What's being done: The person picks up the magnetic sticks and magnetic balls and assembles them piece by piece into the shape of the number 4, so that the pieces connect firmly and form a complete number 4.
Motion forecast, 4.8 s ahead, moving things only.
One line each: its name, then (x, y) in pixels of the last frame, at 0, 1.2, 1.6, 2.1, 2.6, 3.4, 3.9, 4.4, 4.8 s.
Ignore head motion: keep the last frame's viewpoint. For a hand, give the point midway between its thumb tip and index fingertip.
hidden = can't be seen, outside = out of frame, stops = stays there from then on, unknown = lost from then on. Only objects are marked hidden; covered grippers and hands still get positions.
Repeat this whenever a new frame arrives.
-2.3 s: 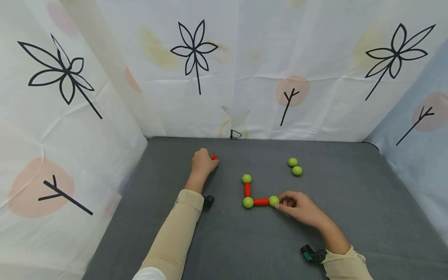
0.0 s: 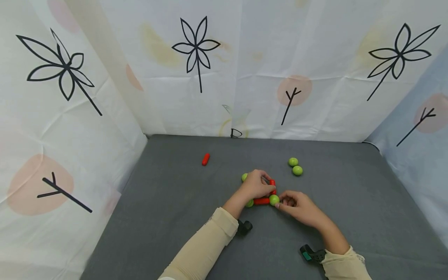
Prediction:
left hand: (274, 185) (247, 177) (244, 183) (247, 196) (248, 200) stops
right hand: (276, 205) (276, 205) (276, 205) (275, 205) (276, 205) (275, 206) (276, 202) (281, 195) (295, 175)

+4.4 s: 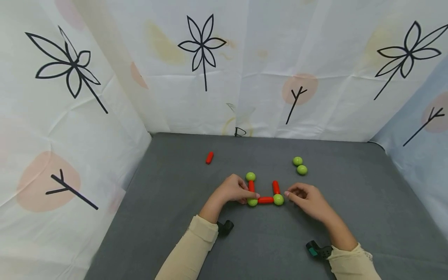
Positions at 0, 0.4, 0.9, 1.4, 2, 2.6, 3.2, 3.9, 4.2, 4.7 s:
green magnetic ball: (302, 170) (302, 170) (302, 170) (301, 170) (301, 170) (301, 172) (303, 174) (290, 176) (286, 176) (278, 176)
right hand: (286, 194) (300, 174) (309, 166) (305, 168) (303, 170) (304, 172) (304, 174) (291, 177) (286, 176) (278, 176)

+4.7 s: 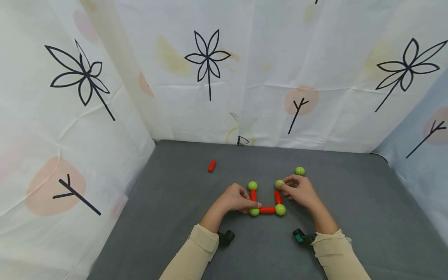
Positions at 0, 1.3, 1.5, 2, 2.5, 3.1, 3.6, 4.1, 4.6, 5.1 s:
L-shaped assembly of red sticks and green balls: (262, 211) (262, 211) (262, 211) (262, 211) (262, 211) (262, 211) (262, 210) (261, 207) (260, 203) (257, 200)
left hand: (254, 208) (254, 207) (254, 207) (254, 206) (254, 207) (254, 207) (255, 206) (254, 201) (253, 197) (249, 191)

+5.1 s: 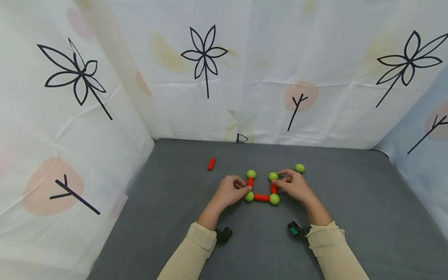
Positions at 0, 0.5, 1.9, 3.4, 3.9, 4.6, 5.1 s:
red magnetic stick: (211, 164) (211, 164) (213, 163) (243, 185) (259, 204) (274, 213) (275, 212)
left hand: (248, 189) (235, 177) (211, 164) (241, 185) (259, 204) (274, 216) (275, 214)

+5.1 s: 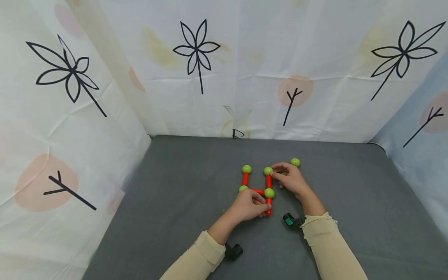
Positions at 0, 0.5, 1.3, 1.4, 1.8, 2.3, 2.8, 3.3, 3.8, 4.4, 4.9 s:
green magnetic ball: (295, 163) (295, 163) (295, 163) (295, 163) (295, 163) (294, 163) (293, 163) (295, 163) (294, 165) (292, 178) (285, 200)
left hand: (268, 209) (269, 207) (248, 184) (245, 182) (240, 183) (241, 189) stops
right hand: (271, 171) (271, 171) (271, 171) (272, 170) (275, 169) (291, 159) (296, 158) (295, 162) (295, 164) (292, 178) (286, 202)

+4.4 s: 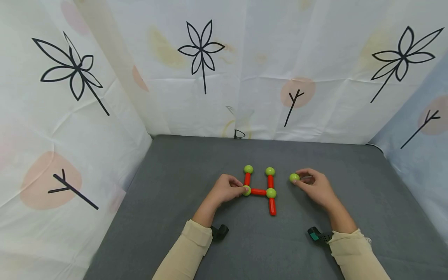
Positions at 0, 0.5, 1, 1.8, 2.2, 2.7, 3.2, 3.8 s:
green magnetic ball: (294, 178) (288, 200) (281, 219) (276, 221) stops
right hand: (294, 178) (288, 202) (281, 220) (275, 223) (275, 221) (271, 212) (268, 213) (267, 213)

